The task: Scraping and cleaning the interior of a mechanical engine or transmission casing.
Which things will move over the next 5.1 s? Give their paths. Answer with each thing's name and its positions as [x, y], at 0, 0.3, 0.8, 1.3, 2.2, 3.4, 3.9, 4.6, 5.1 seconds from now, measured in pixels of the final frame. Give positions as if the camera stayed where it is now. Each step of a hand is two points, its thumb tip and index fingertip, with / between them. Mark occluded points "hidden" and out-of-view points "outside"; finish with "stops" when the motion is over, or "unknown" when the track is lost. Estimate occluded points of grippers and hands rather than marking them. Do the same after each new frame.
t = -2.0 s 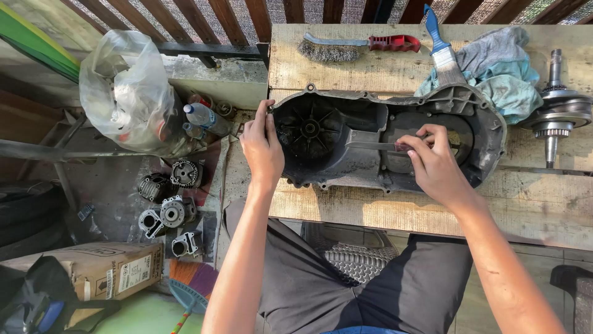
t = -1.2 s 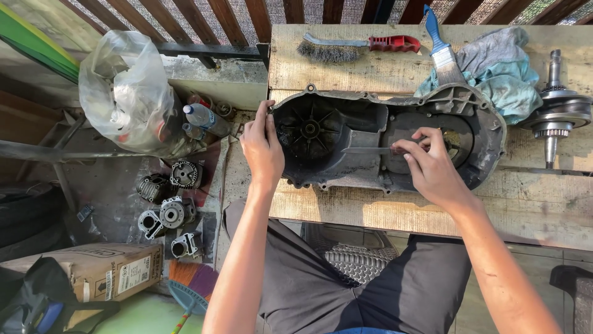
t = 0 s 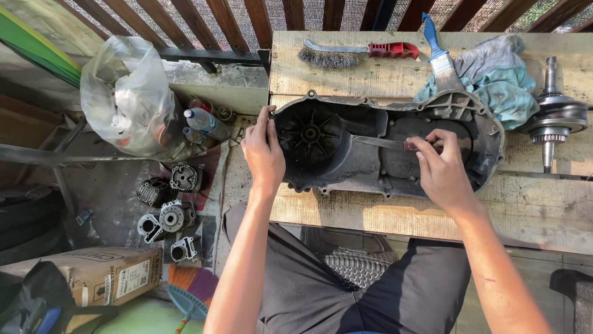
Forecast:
right hand: [420, 152]/[410, 139] [422, 150]/[411, 138] [424, 148]/[414, 138] [421, 151]/[413, 139] [422, 154]/[413, 142] [424, 154]/[415, 142] [424, 154]/[414, 142] [418, 162]/[408, 153] [419, 157]/[412, 144]

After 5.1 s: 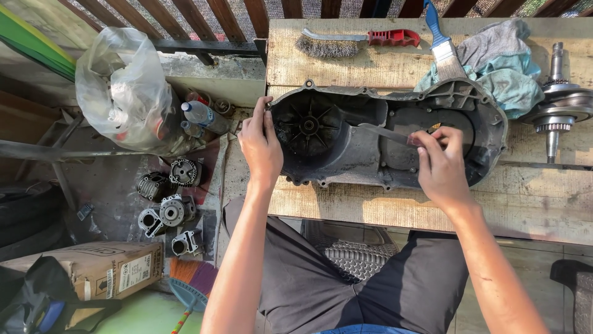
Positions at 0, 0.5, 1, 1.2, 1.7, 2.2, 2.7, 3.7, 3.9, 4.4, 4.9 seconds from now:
knife with pink handle: [408, 140] [389, 147] [400, 141] [395, 155] [396, 156] [403, 157] [403, 159] [402, 165] [407, 156] [404, 162] [400, 162]
right hand: [421, 147]/[414, 133] [405, 152]/[393, 143] [414, 148]/[405, 138] [411, 158]/[400, 152] [414, 162]/[404, 155] [418, 163]/[407, 154] [420, 163]/[407, 153] [419, 169]/[405, 161] [422, 163]/[412, 151] [419, 170]/[408, 157] [416, 172]/[406, 158]

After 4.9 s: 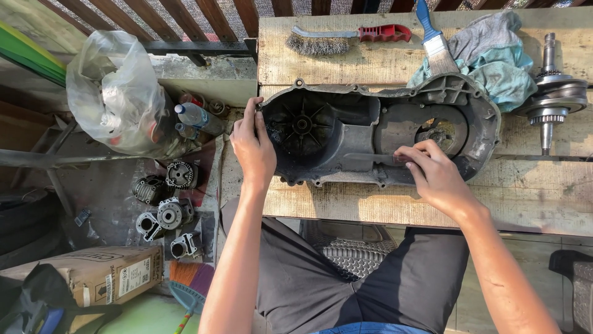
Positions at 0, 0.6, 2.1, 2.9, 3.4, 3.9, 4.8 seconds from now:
grey metal transmission casing: [377, 134] [378, 134] [378, 135] [378, 138] [378, 142] [378, 149] [381, 154]
knife with pink handle: [393, 158] [385, 163] [374, 163] [392, 166] [418, 188] [414, 184] [387, 200]
left hand: [260, 116]/[260, 98] [260, 116]/[261, 98] [258, 117]/[261, 100] [255, 122]/[258, 105] [261, 131]/[258, 116] [258, 146]/[251, 132] [256, 160]/[256, 149]
right hand: [409, 167]/[399, 154] [400, 170]/[390, 158] [390, 171]/[379, 162] [411, 171]/[400, 160] [434, 200]/[429, 182] [424, 193]/[421, 180] [391, 209]/[388, 198]

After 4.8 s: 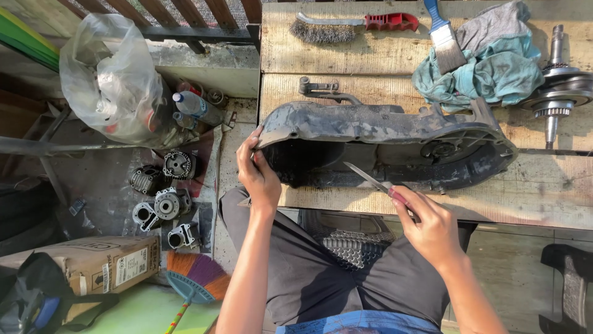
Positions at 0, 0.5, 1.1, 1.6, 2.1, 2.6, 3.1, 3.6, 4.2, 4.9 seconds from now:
grey metal transmission casing: [385, 145] [380, 128] [382, 129] [385, 137] [387, 144] [383, 144] [384, 152] [378, 150] stops
knife with pink handle: [389, 191] [385, 179] [415, 162] [410, 164] [404, 172] [410, 217] [398, 217] [393, 214] [384, 213] [388, 214]
left hand: [258, 149]/[258, 139] [265, 111]/[265, 95] [266, 113]/[264, 98] [260, 131]/[255, 114] [257, 145]/[254, 133] [257, 151]/[254, 141] [257, 148]/[254, 135] [255, 148]/[252, 136] stops
right hand: [392, 200]/[390, 189] [399, 197]/[396, 183] [430, 173]/[427, 157] [431, 174]/[416, 157] [426, 184]/[410, 167] [418, 230]/[416, 209] [402, 240]/[407, 213] [400, 232]/[400, 212] [390, 230]/[390, 210] [395, 231]/[397, 211]

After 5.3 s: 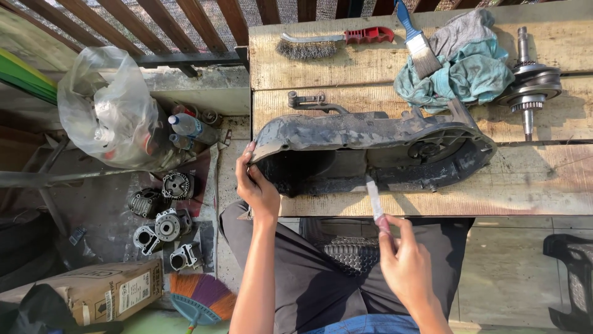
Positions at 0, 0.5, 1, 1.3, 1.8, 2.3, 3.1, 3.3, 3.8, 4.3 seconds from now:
knife with pink handle: [380, 219] [378, 218] [374, 222] [376, 224] [380, 226] [383, 227] [381, 232] [380, 230] [388, 229] [385, 228]
right hand: [383, 235]/[385, 221] [383, 237]/[383, 221] [379, 240]/[379, 226] [381, 241]/[383, 226] [385, 244]/[389, 229] [388, 247]/[391, 230] [386, 252]/[391, 234] [383, 251]/[390, 233] [393, 249]/[396, 233] [389, 248]/[391, 229]

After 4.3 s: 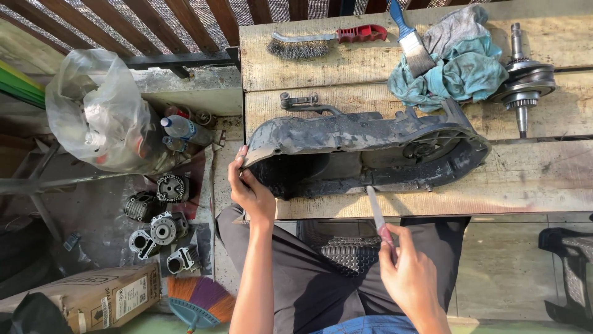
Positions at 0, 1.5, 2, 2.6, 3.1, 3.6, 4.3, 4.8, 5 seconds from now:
right hand: [387, 247]/[388, 228] [378, 251]/[384, 235] [378, 250]/[384, 232] [377, 250]/[381, 230] [386, 248]/[389, 228] [379, 246]/[380, 225] [385, 252]/[388, 231] [376, 253]/[380, 233] [388, 254]/[393, 234]

